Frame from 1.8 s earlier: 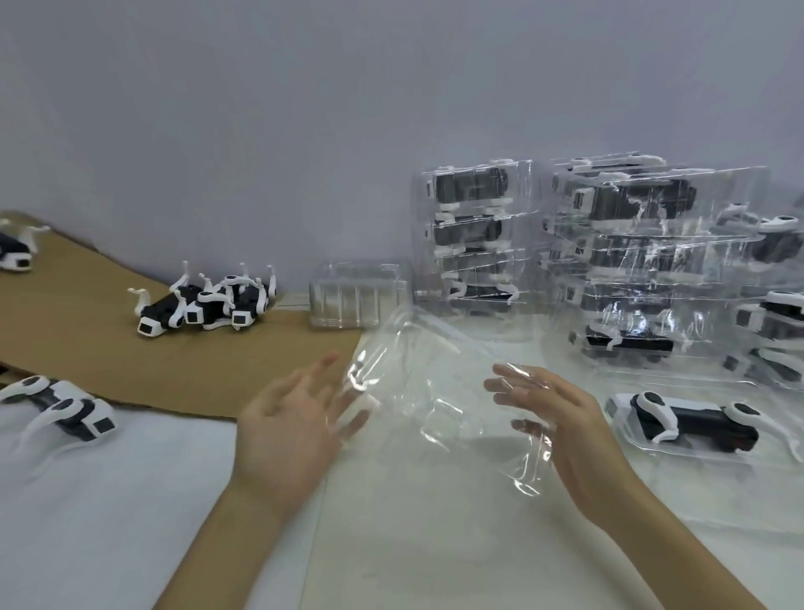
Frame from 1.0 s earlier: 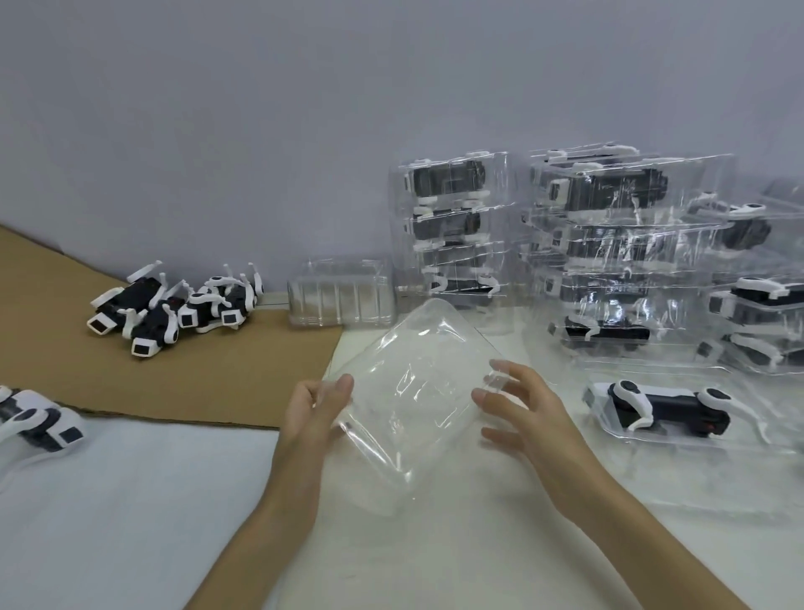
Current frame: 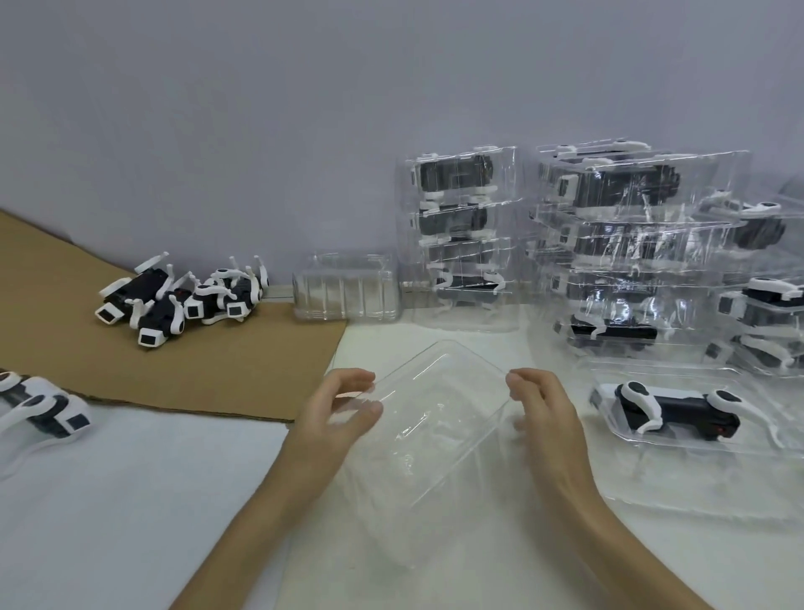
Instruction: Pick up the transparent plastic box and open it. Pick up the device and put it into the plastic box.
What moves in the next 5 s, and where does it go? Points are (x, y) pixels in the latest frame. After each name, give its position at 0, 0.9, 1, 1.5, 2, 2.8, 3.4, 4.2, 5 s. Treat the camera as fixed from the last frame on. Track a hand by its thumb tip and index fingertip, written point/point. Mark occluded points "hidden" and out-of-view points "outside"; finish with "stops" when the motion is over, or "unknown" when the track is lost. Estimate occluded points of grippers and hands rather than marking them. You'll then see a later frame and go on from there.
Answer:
clear plastic tray: (425, 443) (406, 458) (406, 458) (406, 458) (406, 458) (406, 458) (426, 468) (417, 455) (436, 437)
black and white robot dog: (242, 292) (261, 280) (262, 277) (287, 306) (431, 340) (467, 358) (451, 389) (425, 414) (453, 402)
left hand: (389, 401)/(379, 382) (277, 269)/(277, 266) (282, 274)/(279, 270) (268, 285)/(280, 281) (363, 322)/(381, 291) (320, 346)/(336, 318) (380, 417)/(394, 388) (349, 388)/(367, 401) (381, 391)/(371, 374)
right hand: (511, 373)/(502, 371) (542, 388)/(533, 382) (541, 387)/(534, 379) (516, 394)/(512, 390) (467, 405)/(489, 312) (469, 389)/(500, 331) (467, 395)/(471, 369) (448, 420)/(442, 400) (479, 398)/(466, 384)

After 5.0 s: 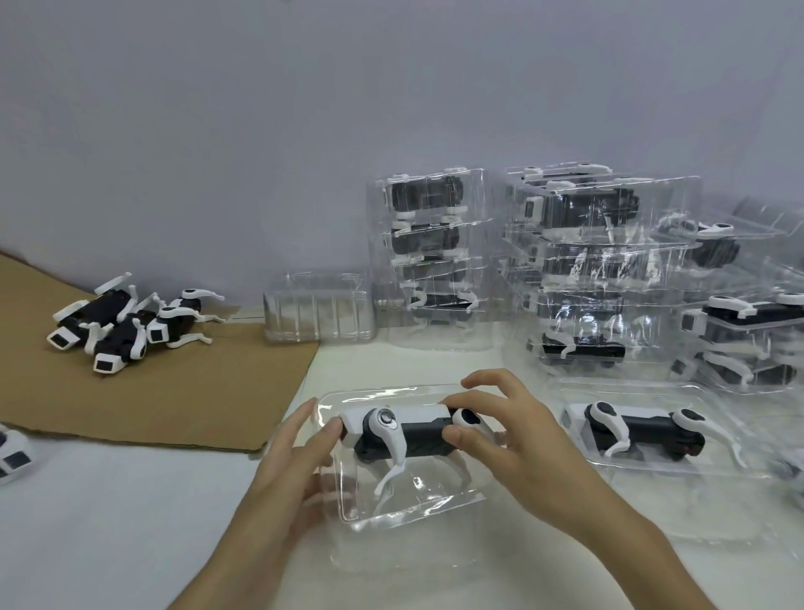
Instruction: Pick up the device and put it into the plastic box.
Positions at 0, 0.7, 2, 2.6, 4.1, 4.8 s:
clear plastic tray: (408, 463) (390, 443) (375, 429) (388, 435) (377, 439) (379, 434)
black and white robot dog: (412, 435) (396, 426) (377, 413) (391, 416) (380, 411) (378, 408)
left hand: (343, 421)/(337, 400) (346, 445)/(325, 392) (348, 485)/(305, 368) (289, 426)/(292, 392) (339, 438)/(349, 416) (346, 448)/(348, 402)
right hand: (446, 425)/(434, 410) (424, 448)/(430, 389) (434, 441)/(454, 357) (447, 407)/(462, 379) (409, 470)/(416, 420) (417, 460)/(418, 392)

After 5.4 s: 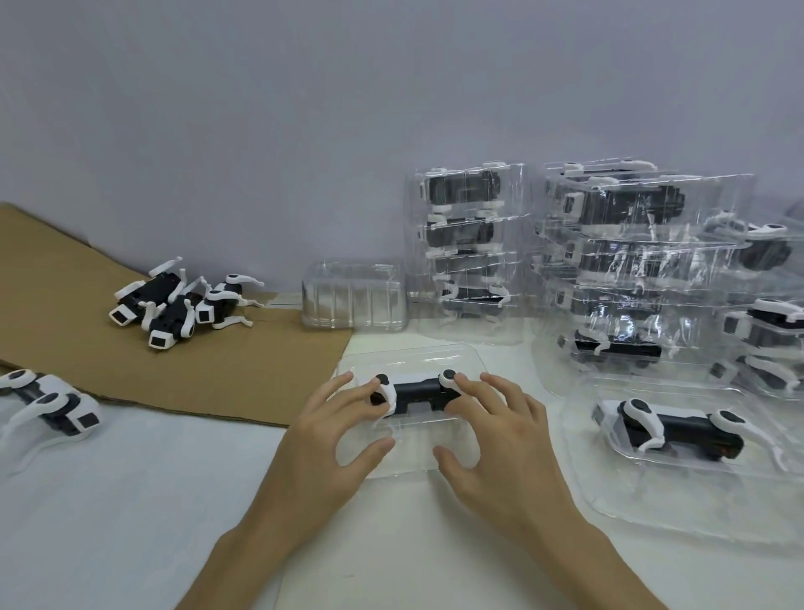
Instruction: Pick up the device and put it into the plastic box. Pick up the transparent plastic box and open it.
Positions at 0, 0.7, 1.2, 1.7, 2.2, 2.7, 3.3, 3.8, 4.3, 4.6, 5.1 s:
clear plastic tray: (412, 418) (417, 417) (429, 393) (454, 403) (467, 357) (482, 360) stops
black and white robot dog: (415, 394) (417, 394) (428, 374) (457, 381) (473, 337) (481, 341) stops
stack of empty clear plastic trays: (354, 297) (354, 297) (354, 297) (354, 297) (354, 297) (354, 297) (343, 294) (277, 320) (338, 345) (338, 347) (346, 347)
left hand: (395, 438)/(392, 410) (334, 391)/(345, 380) (372, 399)/(353, 355) (381, 428)/(387, 384) (380, 440)/(400, 418) (389, 448)/(410, 443) (371, 428)/(391, 430) (293, 361)/(283, 357) (331, 388)/(341, 375) (327, 391)/(326, 378) (313, 377)/(335, 364)
right hand: (439, 454)/(443, 423) (482, 399)/(493, 362) (483, 390)/(504, 347) (459, 432)/(454, 374) (467, 384)/(464, 326) (414, 331)/(399, 328) (362, 299)/(357, 288) (304, 343)/(302, 318) (366, 382)/(364, 365) (358, 395)/(371, 382) (374, 375)/(383, 366)

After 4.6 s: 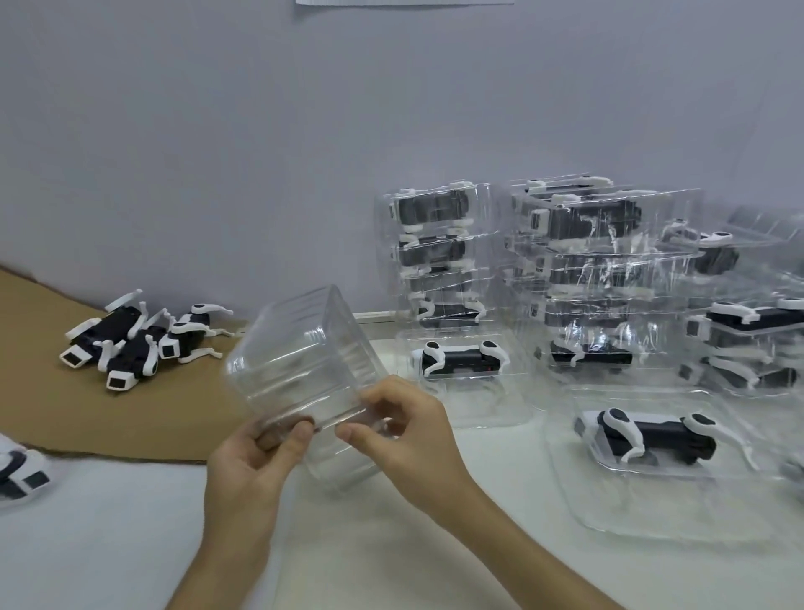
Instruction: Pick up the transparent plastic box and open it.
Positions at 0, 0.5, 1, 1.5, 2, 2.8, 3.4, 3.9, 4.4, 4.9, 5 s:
stack of empty clear plastic trays: (314, 381) (324, 379) (328, 382) (336, 382) (349, 347) (325, 323) stops
clear plastic tray: hidden hidden (273, 374) (254, 374) (194, 412) (216, 419) (244, 413) (386, 425) (398, 467) stops
left hand: (305, 429)/(304, 414) (289, 415)/(312, 399) (289, 422)/(300, 414) (223, 399)/(242, 402) (160, 473)/(155, 461) (178, 469)/(176, 480) (210, 468)/(202, 472) (319, 483)/(320, 476) (272, 420)/(298, 411) (290, 395)/(295, 376) (261, 380)/(261, 359)
right hand: (338, 430)/(351, 415) (354, 407)/(363, 396) (356, 408)/(361, 390) (357, 406)/(358, 398) (367, 375)/(368, 363) (347, 321)/(335, 304) (322, 319)/(315, 335) (453, 421)/(438, 398) (481, 415)/(456, 398) (469, 438)/(447, 406) (453, 442)/(443, 401)

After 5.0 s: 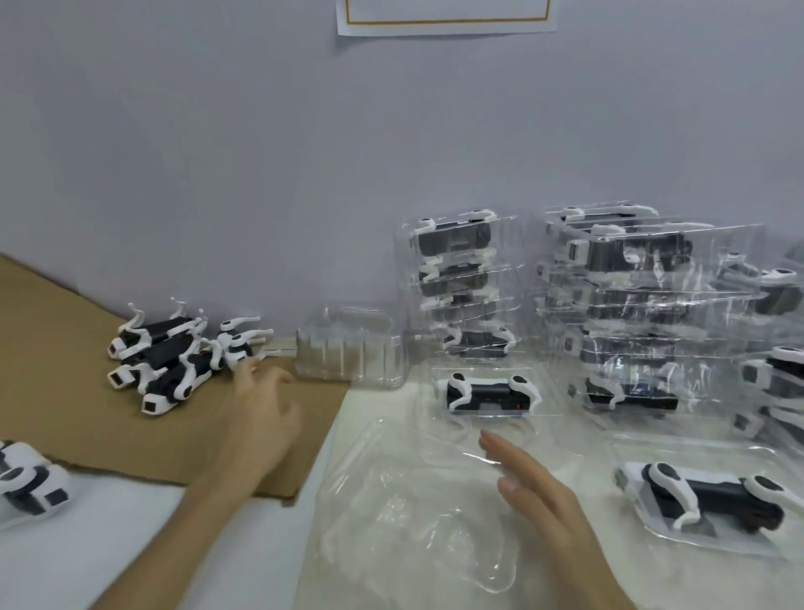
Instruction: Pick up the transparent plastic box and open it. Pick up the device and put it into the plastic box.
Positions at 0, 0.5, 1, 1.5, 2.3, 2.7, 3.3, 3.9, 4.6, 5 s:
clear plastic tray: (417, 518) (417, 518) (417, 518) (417, 518) (417, 518) (417, 518) (417, 518) (417, 518) (457, 561) (460, 549)
black and white robot dog: (236, 346) (236, 346) (259, 342) (288, 389) hidden (515, 532) (548, 540) (525, 562) (530, 477) (508, 508)
left hand: (286, 403)/(287, 382) (229, 371)/(230, 359) (254, 383)/(267, 370) (295, 423)/(295, 390) (393, 546)/(354, 432) (381, 452)/(400, 473) (478, 600)/(428, 446) (413, 536)/(403, 465) (395, 517)/(409, 522) (398, 543)/(401, 459)
right hand: (484, 487)/(474, 441) (525, 478)/(494, 457) (530, 474)/(503, 469) (530, 473)/(504, 469) (462, 517)/(499, 423) (473, 527)/(529, 441) (507, 542)/(501, 492) (497, 529)/(483, 469) (539, 453)/(543, 416) (521, 462)/(519, 442)

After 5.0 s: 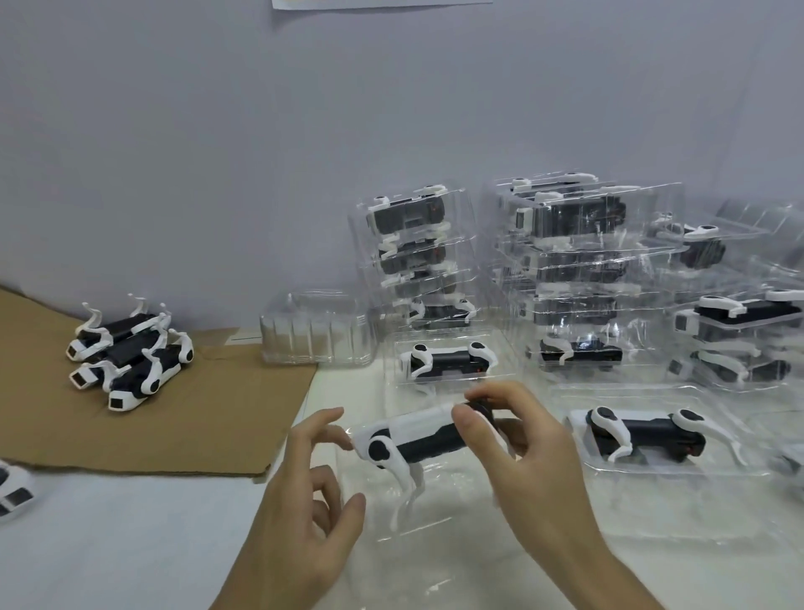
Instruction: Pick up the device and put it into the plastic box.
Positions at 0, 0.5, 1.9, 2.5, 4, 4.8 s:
clear plastic tray: (421, 503) (426, 500) (386, 474) (380, 477) (447, 451) (449, 467)
black and white robot dog: (421, 438) (431, 467) (379, 458) (377, 464) (455, 426) (449, 439)
left hand: (358, 502)/(353, 422) (355, 495)/(387, 451) (352, 509)/(345, 458) (336, 465)/(333, 416) (368, 494)/(377, 442) (342, 475)/(358, 480)
right hand: (459, 412)/(462, 397) (448, 435)/(437, 446) (435, 449)/(445, 388) (441, 455)/(451, 407) (448, 470)/(420, 420) (417, 411)/(394, 410)

